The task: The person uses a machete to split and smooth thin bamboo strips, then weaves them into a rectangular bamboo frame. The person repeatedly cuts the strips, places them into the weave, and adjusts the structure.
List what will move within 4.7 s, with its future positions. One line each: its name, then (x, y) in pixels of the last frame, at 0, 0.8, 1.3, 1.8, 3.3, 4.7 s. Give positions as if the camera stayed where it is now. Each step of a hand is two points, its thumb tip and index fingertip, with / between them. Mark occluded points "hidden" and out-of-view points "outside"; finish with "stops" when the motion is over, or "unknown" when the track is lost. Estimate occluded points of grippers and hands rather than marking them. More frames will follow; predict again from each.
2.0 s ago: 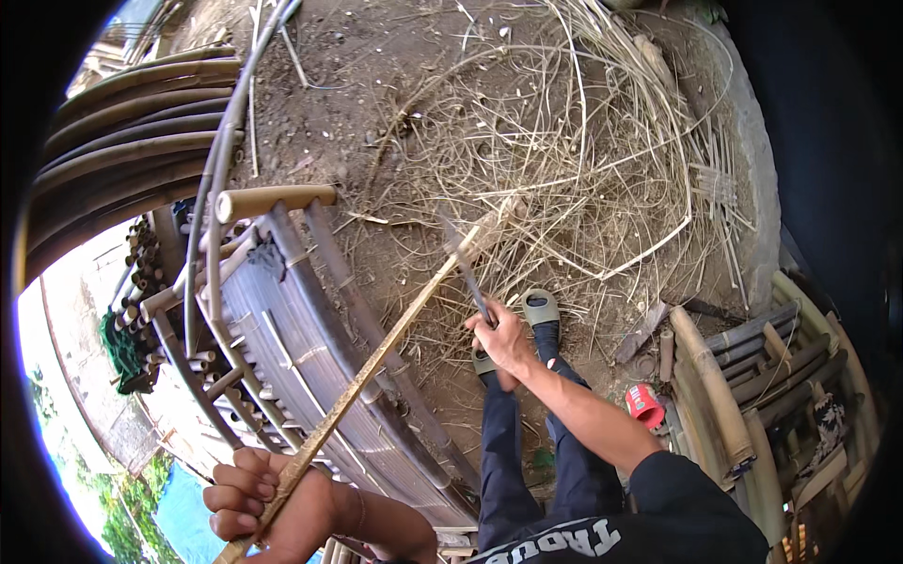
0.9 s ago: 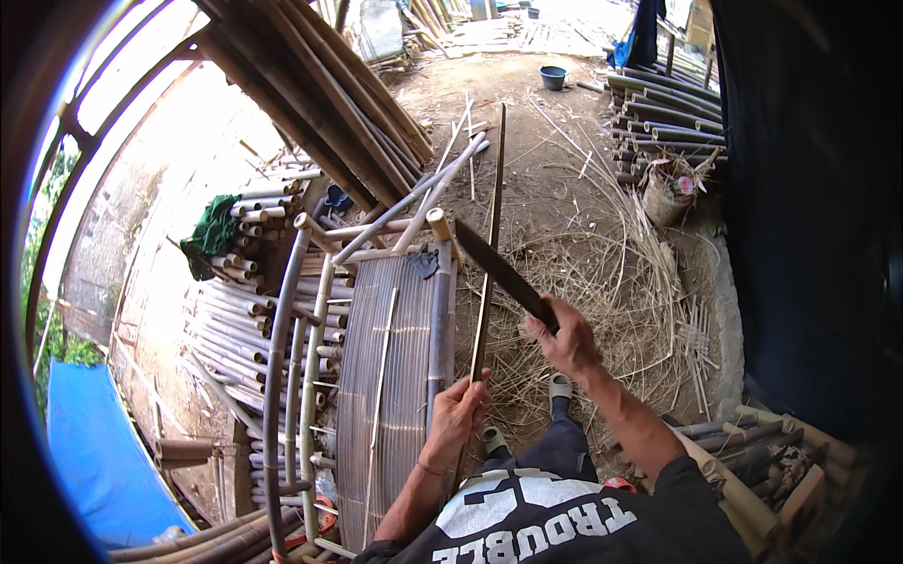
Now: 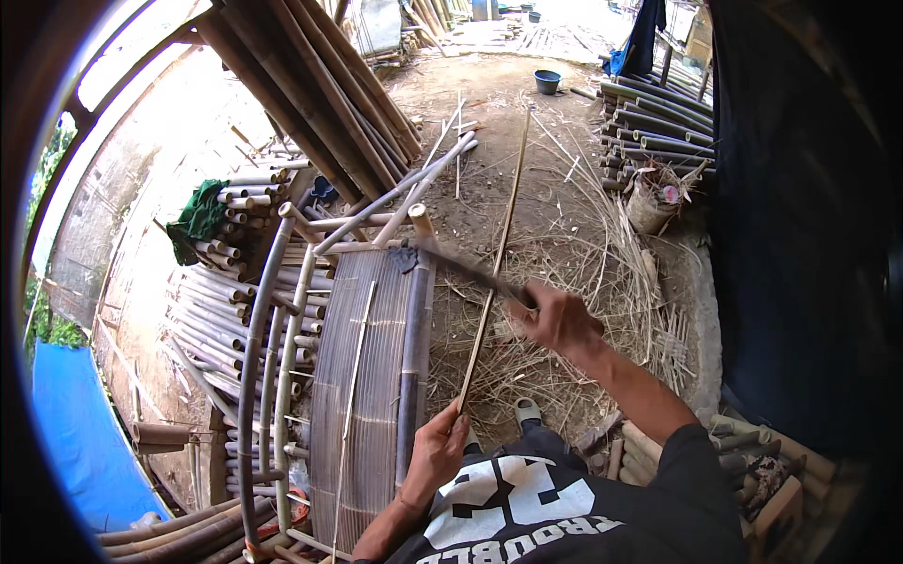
machete with wooden handle: (497, 283) (655, 192) (584, 207) (578, 166) (580, 258) (423, 337)
long flat bamboo strip: (491, 296) (500, 304) (518, 274) (526, 264) (424, 230) (490, 301)
left hand: (467, 415)/(470, 397) (421, 504)/(431, 492) (452, 447)/(469, 462) (468, 435)/(470, 442) (442, 294)/(439, 289) (221, 474)/(330, 380)
right hand: (504, 315)/(527, 313) (639, 182)/(647, 208) (564, 210)/(554, 209) (551, 189)/(550, 205) (573, 281)/(562, 269) (481, 365)/(487, 357)

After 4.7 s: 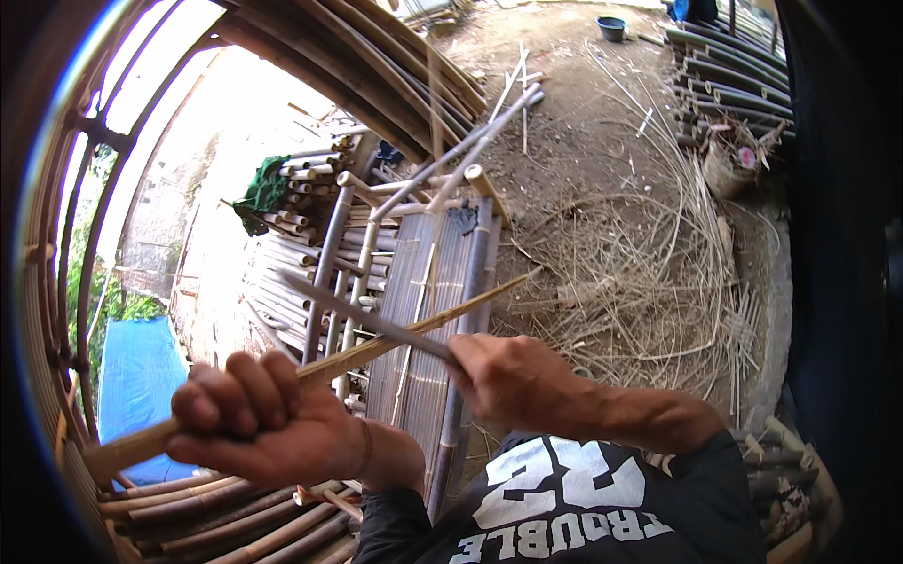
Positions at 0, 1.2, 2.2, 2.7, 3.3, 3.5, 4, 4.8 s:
machete with wooden handle: (402, 336) (626, 300) (617, 272) (591, 332) (533, 240) (482, 334) (485, 291) (522, 258)
long flat bamboo strip: (395, 338) hidden (459, 324) (334, 253) (482, 274) (484, 273) (490, 265) (522, 281)
right hand: (458, 368)/(469, 359) (614, 304)/(611, 296) (609, 252)/(601, 264) (595, 319)/(584, 330) (548, 283)/(564, 270) (498, 325)/(524, 313) (516, 291)/(539, 289) (554, 270)/(572, 271)

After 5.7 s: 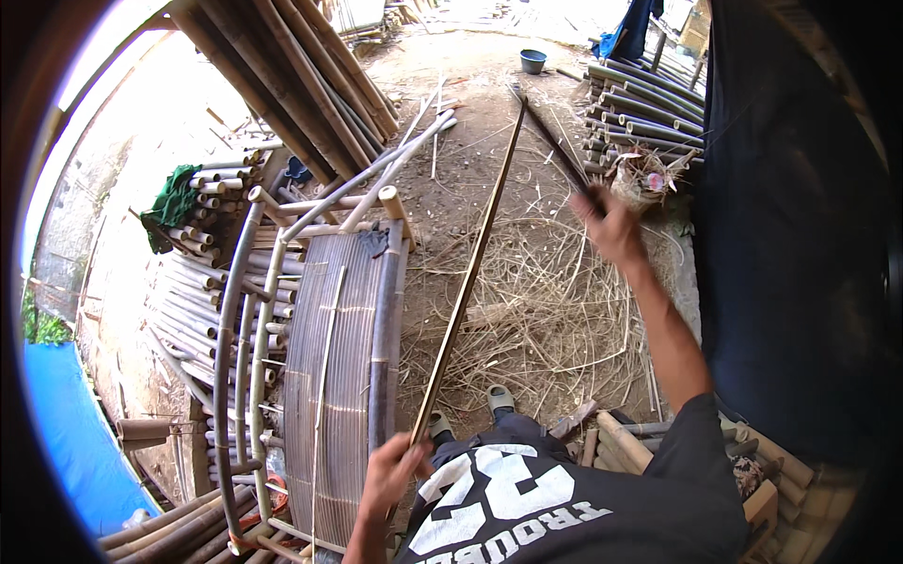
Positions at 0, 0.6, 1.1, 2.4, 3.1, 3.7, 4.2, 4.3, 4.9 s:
machete with wooden handle: (567, 166) (474, 321) (481, 297) (586, 161) (462, 344) (490, 250) (462, 235) (457, 224) (374, 252)
long flat bamboo strip: (470, 279) (479, 266) (496, 270) (508, 329) (472, 271) (483, 299) (458, 319) (452, 326) (343, 383)
left hand: (421, 445)/(430, 442) (456, 385)/(456, 365) (443, 433)/(445, 411) (413, 521)/(420, 510) (458, 368)/(472, 362) (463, 443)/(475, 433) (451, 500)/(461, 485) (442, 522)/(451, 507) (378, 507)/(393, 503)
right hand: (578, 196)/(589, 207) (495, 307)/(516, 305) (504, 303)/(528, 298) (607, 174)/(620, 187) (474, 359)/(499, 338) (502, 281)/(521, 285) (476, 261)/(493, 263) (474, 246)/(491, 247) (396, 272)/(421, 272)

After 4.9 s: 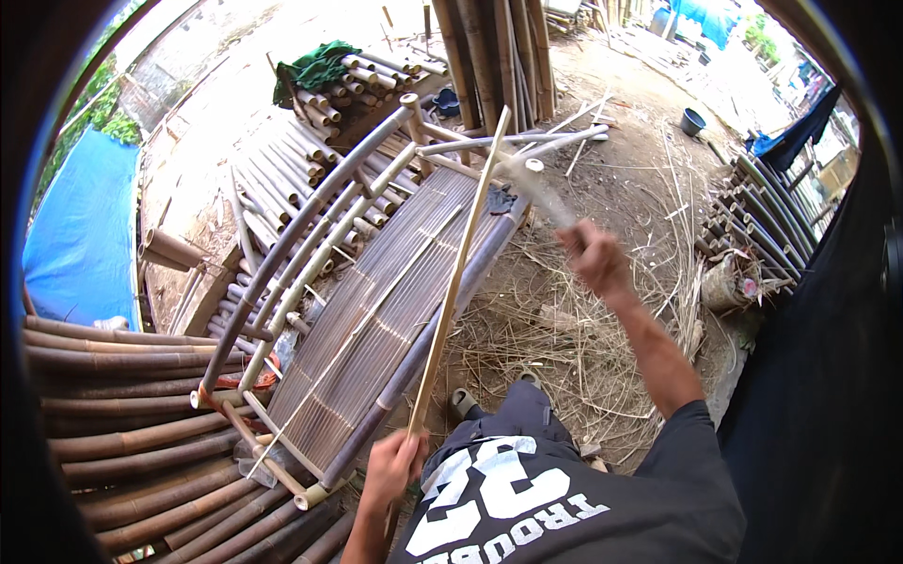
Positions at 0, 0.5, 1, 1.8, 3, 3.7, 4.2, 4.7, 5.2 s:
machete with wooden handle: (550, 204) (464, 270) (512, 180) (587, 162) (424, 85) (385, 154) (377, 95) (387, 112) (449, 23)
long flat bamboo strip: (450, 303) (459, 243) (509, 229) (449, 212) (415, 144) (370, 145) (387, 145) (396, 147) (436, 157)
left hand: (415, 439)/(428, 441) (452, 347)/(460, 351) (498, 390)/(500, 387) (453, 385)/(447, 381) (430, 245)/(432, 239) (412, 199)/(401, 194) (437, 275)/(426, 260) (429, 311)/(418, 293) (436, 367)/(439, 379)
right hand: (565, 233)/(577, 245) (471, 288)/(497, 273) (523, 196)/(541, 202) (580, 148)/(582, 169) (412, 87)/(411, 99) (400, 158)/(412, 151) (391, 96)/(410, 97) (399, 111)/(409, 101) (456, 27)/(474, 34)

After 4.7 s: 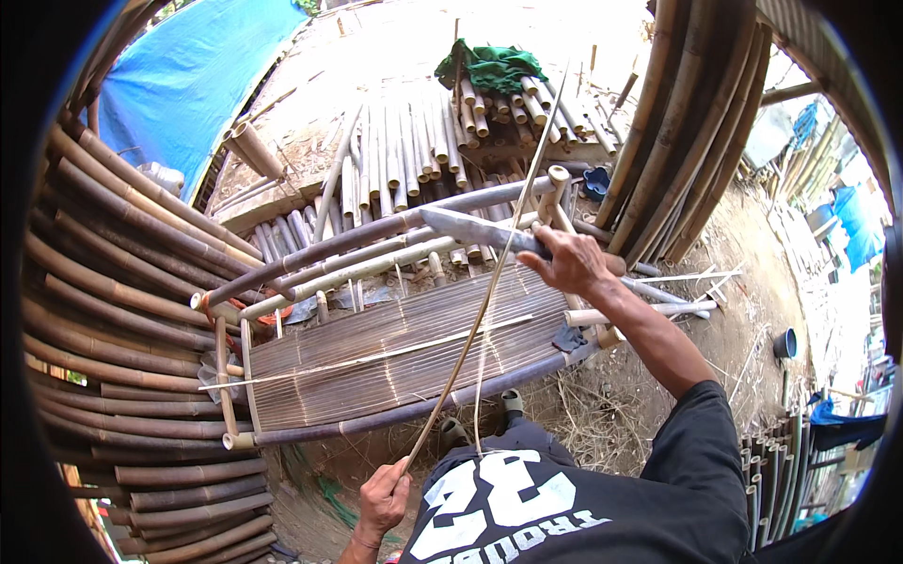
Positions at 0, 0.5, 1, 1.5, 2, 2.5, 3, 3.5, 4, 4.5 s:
machete with wooden handle: (511, 240) (653, 152) (662, 218) (491, 343) (511, 201) (431, 288) (385, 336) (407, 223) (385, 351) (405, 210)
long flat bamboo strip: (494, 282) (535, 290) (488, 281) (499, 258) (486, 271) (380, 339) (374, 360) (397, 317) (377, 360) (401, 299)
left hand: (403, 479)/(405, 460) (386, 497)/(383, 501) (479, 423)/(458, 393) (538, 371)/(514, 351) (477, 480)/(449, 429) (368, 417)/(392, 390) (360, 416)/(391, 390) (390, 488)/(405, 464) (382, 444)/(400, 452) (392, 513)/(403, 515)
right hand: (522, 256)/(544, 239) (658, 167)/(669, 183) (666, 226)/(667, 242) (511, 361)/(525, 335) (529, 235)/(545, 240) (456, 315)/(470, 305) (397, 360)/(428, 331) (427, 267)/(456, 261) (400, 367)/(430, 343) (417, 239)/(441, 244)

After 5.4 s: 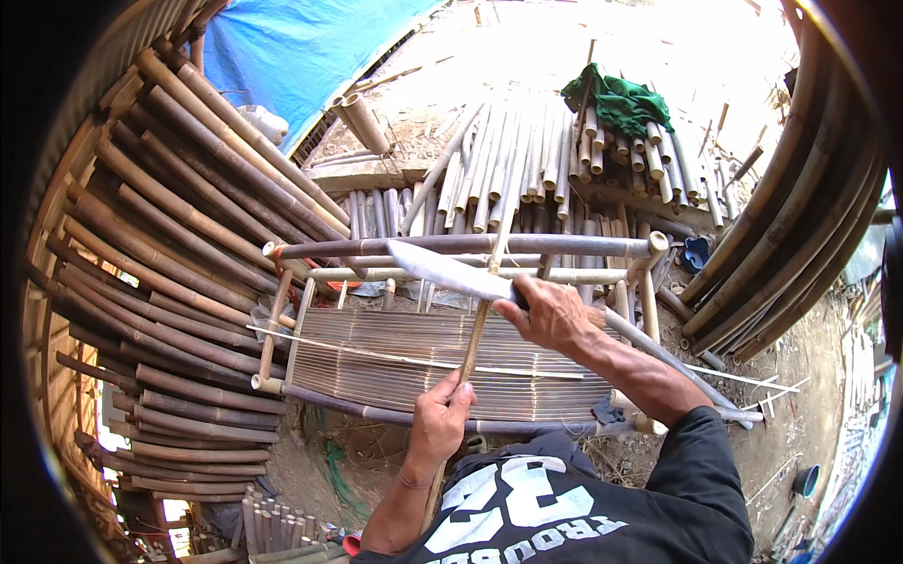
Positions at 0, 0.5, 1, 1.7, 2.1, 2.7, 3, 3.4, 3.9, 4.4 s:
machete with wooden handle: (483, 285) (540, 241) (567, 190) (518, 202) (458, 266) (545, 165) (570, 150) (446, 239) (467, 231) (446, 286)
long flat bamboo strip: (480, 317) (529, 297) (526, 284) (432, 320) (452, 325) (497, 285) (510, 292) (432, 319) (455, 315) (452, 318)
left hand: (469, 386)/(474, 365) (495, 416)/(498, 395) (430, 495)/(433, 482) (410, 429)/(418, 415) (437, 399)/(443, 378) (409, 495)/(419, 478) (402, 519)/(411, 513) (425, 362)/(447, 353) (439, 394)/(455, 408) (433, 415)/(450, 428)
right hand: (493, 308)/(520, 298) (548, 264)/(568, 267) (575, 206)/(597, 210) (532, 231)/(550, 234) (470, 295)/(496, 289) (554, 188)/(576, 193) (565, 162)/(560, 185) (428, 259)/(433, 276) (477, 260)/(502, 251) (467, 300)/(490, 276)

